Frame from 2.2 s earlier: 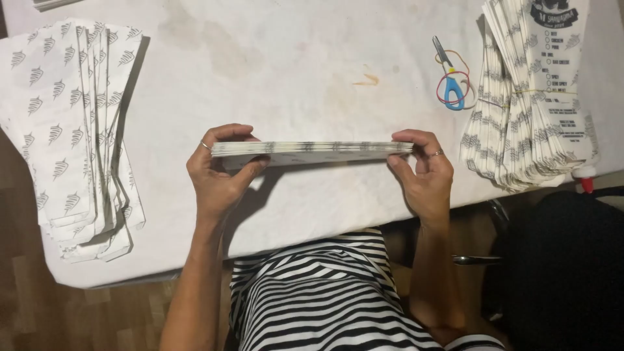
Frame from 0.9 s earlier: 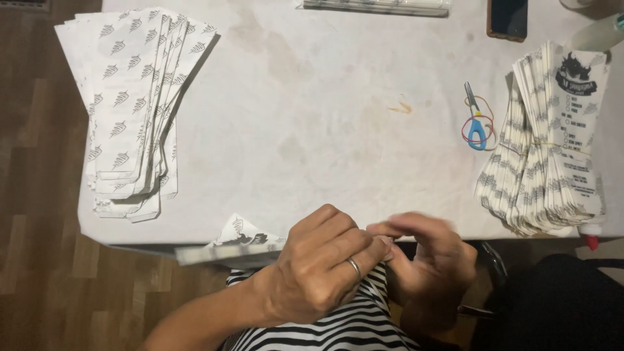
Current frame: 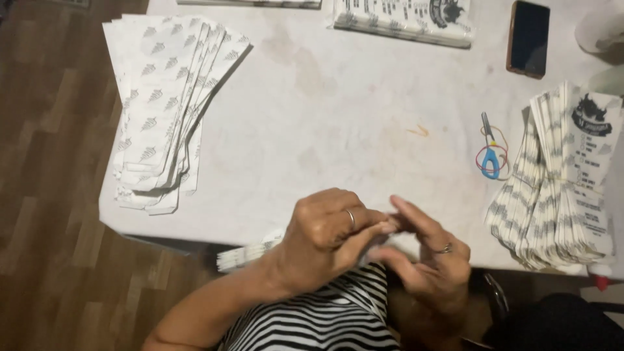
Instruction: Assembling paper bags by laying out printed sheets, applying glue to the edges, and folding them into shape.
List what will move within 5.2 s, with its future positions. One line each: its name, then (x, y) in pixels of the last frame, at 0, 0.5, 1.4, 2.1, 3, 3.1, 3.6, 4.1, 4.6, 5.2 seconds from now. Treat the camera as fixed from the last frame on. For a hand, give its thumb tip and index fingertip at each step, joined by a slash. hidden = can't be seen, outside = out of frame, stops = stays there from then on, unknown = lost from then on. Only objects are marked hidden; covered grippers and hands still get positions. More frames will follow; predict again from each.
stack of folded paper bags: (278, 246) (339, 185) (304, 15) outside hidden hidden hidden hidden hidden hidden
tapered printed paper bag: hidden hidden hidden hidden (348, 127) (367, 132) (378, 147) (384, 163) (383, 166) (388, 159)
tapered printed paper bag: hidden hidden hidden hidden (302, 120) (309, 119) (312, 142) stops
left hand: (392, 227)/(389, 217) (270, 179)/(258, 147) (191, 140)/(128, 105) (168, 171)/(162, 116) (329, 212)/(331, 188) (319, 205)/(325, 188) (372, 245)/(367, 216) (367, 255)/(366, 244) (365, 243)/(366, 241) (358, 245)/(368, 243)
right hand: (369, 248)/(401, 202) (408, 198)/(423, 193) (371, 25)/(377, 12) outside (338, 214)/(340, 184) (360, 209)/(362, 182) (366, 236)/(368, 213) (369, 257)/(373, 246) (372, 247)/(379, 251) (366, 246)/(368, 231)

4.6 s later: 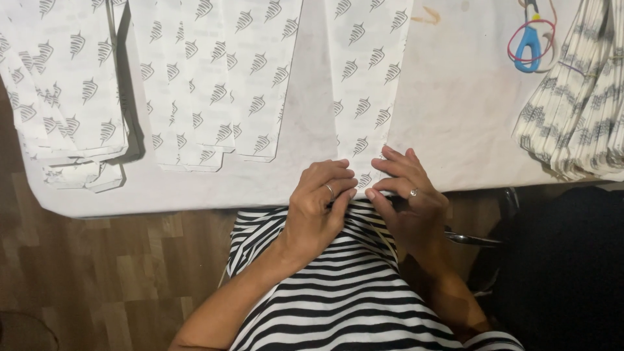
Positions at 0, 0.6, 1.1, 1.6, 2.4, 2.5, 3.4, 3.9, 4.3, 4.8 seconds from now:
tapered printed paper bag: (366, 83) (371, 71) (461, 42) (471, 50) (471, 50) (471, 50) (487, 48) (487, 46) (485, 39) (485, 39)
tapered printed paper bag: (261, 66) (261, 66) (292, 39) (388, 63) (388, 72) (388, 74) (420, 37) (430, 36) (421, 42) (421, 42)
tapered printed paper bag: (208, 66) (208, 66) (208, 66) (208, 66) (208, 66) (208, 66) (208, 66) (208, 66) (208, 66) (297, 50)
left hand: (356, 186)/(356, 183) (347, 190)/(358, 186) (279, 148)/(287, 105) (382, 173)/(375, 146) (379, 186)/(373, 180) (378, 182)/(372, 179) (408, 149)/(415, 119) (419, 142)/(430, 113) (387, 136)/(400, 106) (315, 133)/(310, 107)
right hand: (365, 188)/(374, 191) (357, 188)/(358, 170) (449, 150)/(448, 131) (398, 181)/(394, 164) (384, 187)/(388, 182) (383, 184)/(388, 181) (463, 142)/(472, 125) (464, 137)/(472, 121) (471, 138)/(480, 123) (456, 141)/(466, 128)

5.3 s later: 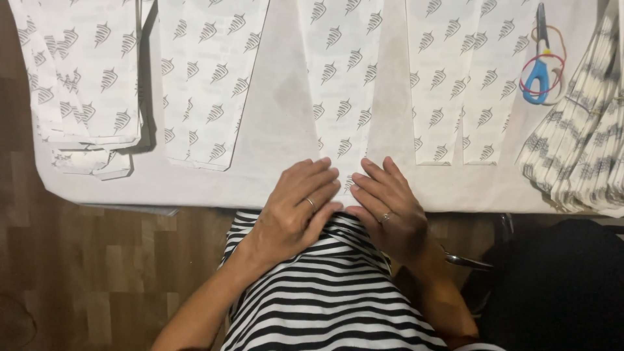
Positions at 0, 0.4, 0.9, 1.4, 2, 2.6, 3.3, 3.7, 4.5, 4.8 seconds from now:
tapered printed paper bag: (343, 88) (344, 89) (346, 91) (349, 91) (391, 53) (394, 61) stops
tapered printed paper bag: (222, 78) (222, 78) (222, 78) (222, 78) (222, 78) (222, 78) (330, 52) (342, 53) (341, 61) (343, 60)
left hand: (344, 204)/(342, 185) (340, 205)/(337, 198) (340, 195)/(341, 189) (357, 179)/(369, 150) (401, 144)/(414, 113) (318, 118)/(324, 89) (357, 116)/(347, 79) (362, 114)/(353, 78) (335, 162)/(334, 150) (339, 152)/(334, 147)
right hand: (344, 207)/(348, 188) (348, 207)/(349, 198) (350, 195)/(355, 193) (426, 168)/(435, 150) (429, 167)/(436, 150) (427, 166)/(434, 151) (382, 171)/(390, 147) (381, 168)/(382, 152) (343, 162)/(348, 155) (344, 151)/(353, 154)

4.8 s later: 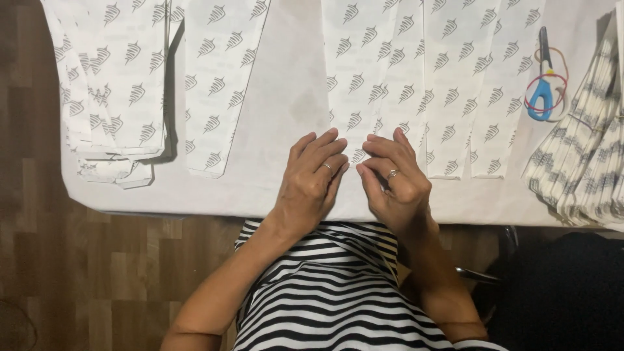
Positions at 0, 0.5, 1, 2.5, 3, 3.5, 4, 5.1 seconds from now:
tapered printed paper bag: (217, 83) (217, 83) (288, 64) (301, 68) stops
tapered printed paper bag: hidden hidden hidden hidden hidden (125, 47) (250, 49) (253, 64)
left hand: (352, 164)/(347, 159) (294, 151)/(315, 140) (292, 139)/(302, 96) (305, 155)/(303, 149) (274, 150)/(289, 144) (138, 117)/(132, 108) (300, 140)/(253, 93) (261, 162)/(257, 149)
right hand: (357, 164)/(365, 166) (365, 160)/(359, 157) (365, 167)/(351, 157) (309, 156)/(315, 157) (312, 155)/(310, 154) (311, 157)/(309, 152) (311, 157)/(308, 152) (259, 165)/(264, 155)

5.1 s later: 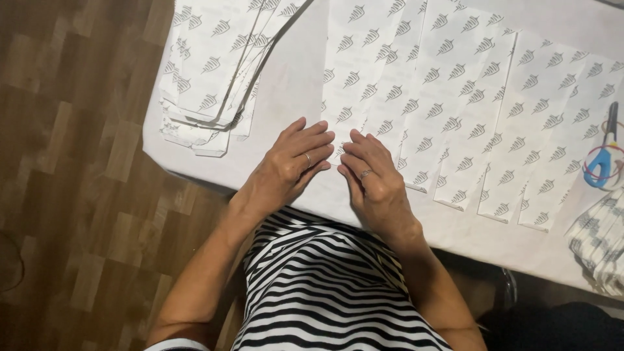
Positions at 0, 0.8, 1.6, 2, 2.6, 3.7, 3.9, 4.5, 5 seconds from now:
tapered printed paper bag: hidden hidden (244, 26) (314, 56) (319, 59) (310, 70) stops
left hand: (334, 163)/(333, 150) (326, 148)/(332, 143) (230, 69)/(232, 66) (311, 142)/(294, 122) (310, 132)/(317, 104) (283, 155)/(285, 141) (283, 157)/(285, 143) (282, 153)/(282, 145) (285, 147)/(284, 142)
right hand: (334, 165)/(340, 157) (342, 155)/(345, 155) (339, 162)/(338, 159) (338, 162)/(338, 159) (338, 161)/(337, 159) (289, 160)/(295, 152) (292, 159)/(295, 154) (289, 156)/(298, 157) (285, 152)/(299, 150)

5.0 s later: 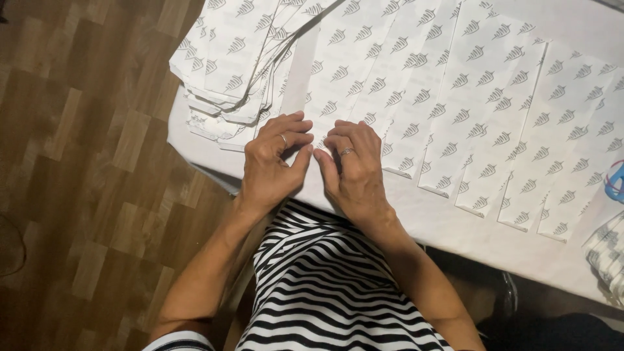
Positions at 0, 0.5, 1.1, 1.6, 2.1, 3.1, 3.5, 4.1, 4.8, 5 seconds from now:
left hand: (314, 145)/(313, 140) (303, 135)/(316, 133) (314, 139)/(329, 131) (467, 170)/(484, 162) (562, 225)/(556, 228) (543, 248)/(552, 224) (544, 249)/(552, 227) (561, 243)/(559, 227) (558, 223)/(566, 225) (554, 223)/(564, 224)
right hand: (315, 150)/(328, 149) (322, 148)/(328, 146) (367, 168)/(375, 152) outside outside (581, 265)/(622, 283) (609, 272)/outside outside (608, 271)/outside (591, 261)/(621, 274)

